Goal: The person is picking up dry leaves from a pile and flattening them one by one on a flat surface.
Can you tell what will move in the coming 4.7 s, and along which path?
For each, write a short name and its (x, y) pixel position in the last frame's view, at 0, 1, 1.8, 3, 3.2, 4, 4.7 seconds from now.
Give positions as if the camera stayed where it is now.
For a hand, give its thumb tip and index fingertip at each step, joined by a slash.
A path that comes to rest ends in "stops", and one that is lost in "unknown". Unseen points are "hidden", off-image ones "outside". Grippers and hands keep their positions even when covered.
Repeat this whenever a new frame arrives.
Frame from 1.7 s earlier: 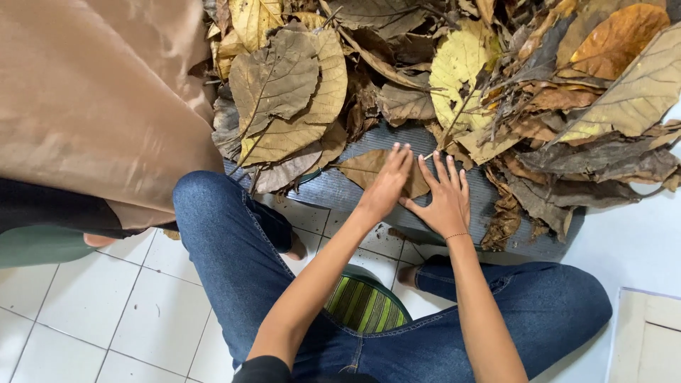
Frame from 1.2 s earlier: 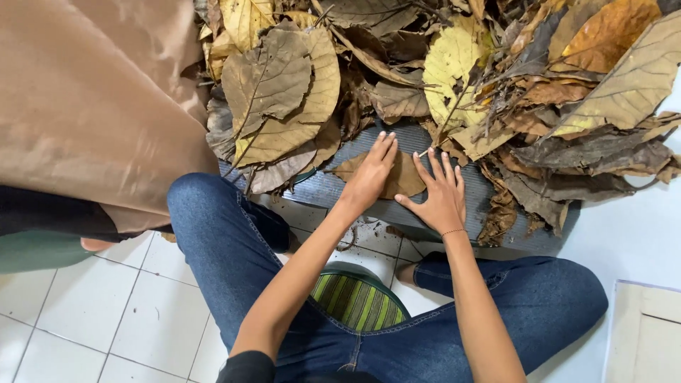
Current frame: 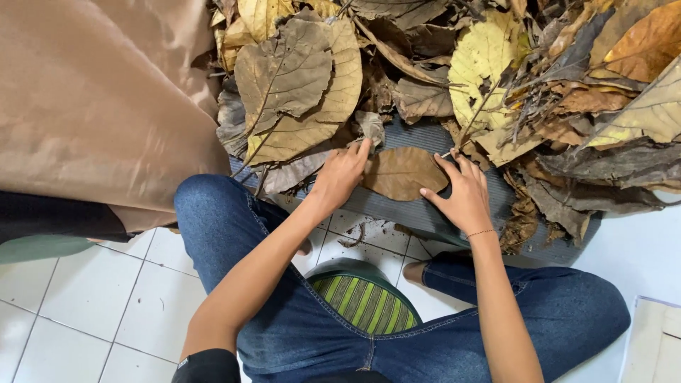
small brown oval leaf: (403, 173) (416, 182) (356, 107) (289, 83) (287, 83) (276, 80) (276, 80)
left hand: (358, 175)/(366, 143) (393, 183)/(373, 159) (317, 111)/(312, 111) (321, 121)/(281, 92) (320, 120)/(282, 92) (462, 248)/(471, 187) (362, 186)/(371, 169)
right hand: (421, 189)/(436, 156) (459, 167)/(453, 165) (382, 83)/(391, 71) (291, 81)/(283, 34) (289, 82)/(285, 37) (418, 178)/(426, 190) (539, 142)/(553, 145)

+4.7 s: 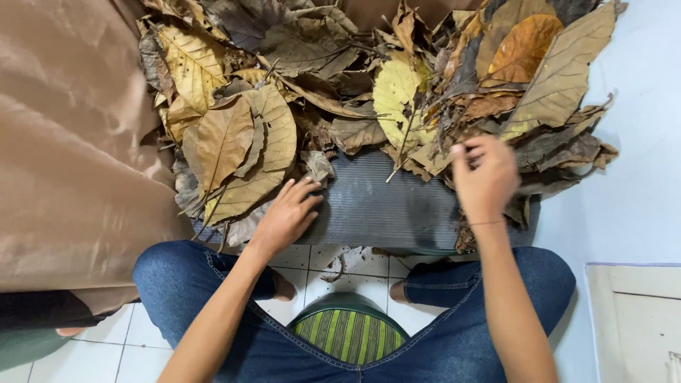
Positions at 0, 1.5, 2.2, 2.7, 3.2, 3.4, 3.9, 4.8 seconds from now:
large tan veined leaf: (559, 77) (388, 152) (351, 192) (348, 190) (355, 204) (359, 202) (364, 209) (367, 210)
left hand: (317, 218)/(322, 200) (317, 199)/(317, 166) (328, 203)/(320, 179) (323, 206)/(301, 189) (327, 197)/(312, 184) (322, 201)/(315, 197) (335, 201)/(331, 198) (337, 204)/(333, 205)
right hand: (455, 146)/(465, 145) (455, 220)/(456, 202) (433, 224)/(421, 210) (430, 224)/(418, 211) (444, 225)/(430, 210) (445, 221)/(435, 209) (446, 214)/(440, 201) (427, 205)/(430, 195)

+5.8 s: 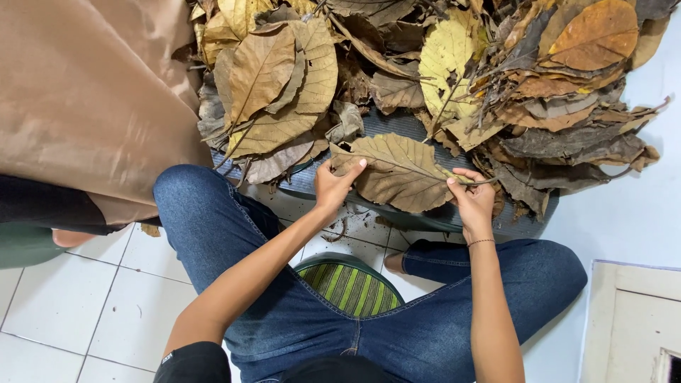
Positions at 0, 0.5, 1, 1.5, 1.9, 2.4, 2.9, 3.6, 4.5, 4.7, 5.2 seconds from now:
left hand: (360, 162)/(342, 165) (362, 164)/(329, 157) (390, 200)/(398, 164) (392, 213)/(396, 174) (393, 213)/(395, 174) (385, 191)/(393, 172) (380, 191)/(389, 162) (381, 195)/(394, 168) (382, 192)/(365, 152) (352, 166)/(337, 148) (346, 164)/(328, 158)
right hand: (448, 178)/(453, 171) (444, 180)/(449, 173) (443, 179)/(449, 171) (448, 179)/(462, 170) (443, 176)/(466, 152) (413, 188)/(417, 160) (404, 189)/(407, 161) (411, 182)/(416, 156) (406, 187)/(409, 162) stops

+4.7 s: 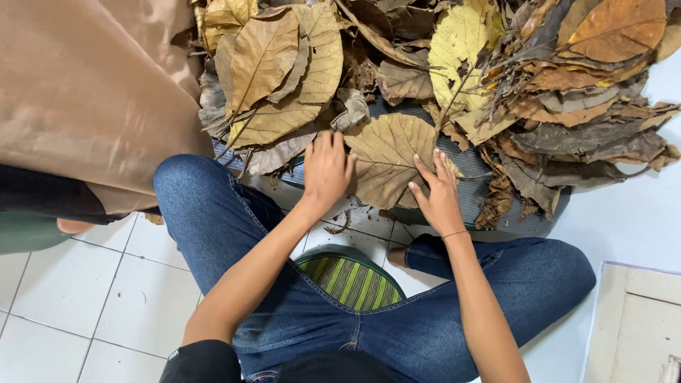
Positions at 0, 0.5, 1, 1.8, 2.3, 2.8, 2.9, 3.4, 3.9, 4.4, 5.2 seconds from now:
crumpled grey wiping wad: (351, 109) (351, 109) (351, 109) (351, 109) (351, 109) (351, 109) (351, 109) (351, 109) (361, 104) (384, 91) (433, 162)
left hand: (355, 159)/(340, 141) (349, 157)/(330, 151) (351, 153)/(333, 139) (340, 156)/(331, 149) (346, 171)/(380, 146) (374, 176)/(380, 145) (373, 175)/(380, 145) (381, 183)/(380, 143) (351, 123)/(359, 104) (371, 103)/(386, 96) (377, 176)/(393, 154)
right hand: (410, 182)/(414, 156) (411, 182)/(414, 156) (411, 182)/(414, 156) (410, 183)/(414, 156) (411, 182)/(416, 157) (410, 175)/(419, 156) (409, 175)/(418, 156) (397, 178)/(417, 149) (400, 181)/(421, 151) (402, 179)/(423, 151) (436, 170)/(439, 154)

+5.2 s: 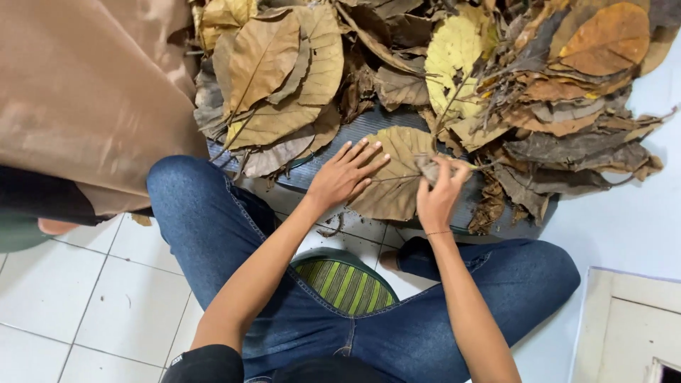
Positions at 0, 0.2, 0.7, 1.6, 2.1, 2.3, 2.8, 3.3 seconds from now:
crumpled grey wiping wad: (428, 168) (406, 174) (381, 183) (384, 181) (370, 186) (387, 180) (374, 186) (375, 189)
left hand: (373, 180)/(389, 159) (368, 172)/(382, 152) (356, 184)/(379, 161) (365, 205)/(376, 152) stops
right hand: (430, 175)/(433, 160) (414, 182)/(410, 164) (379, 187)/(373, 172) (391, 190)/(381, 164) (374, 195)/(355, 178) (383, 189)/(375, 177) (367, 197)/(366, 186) (367, 195)/(364, 184)

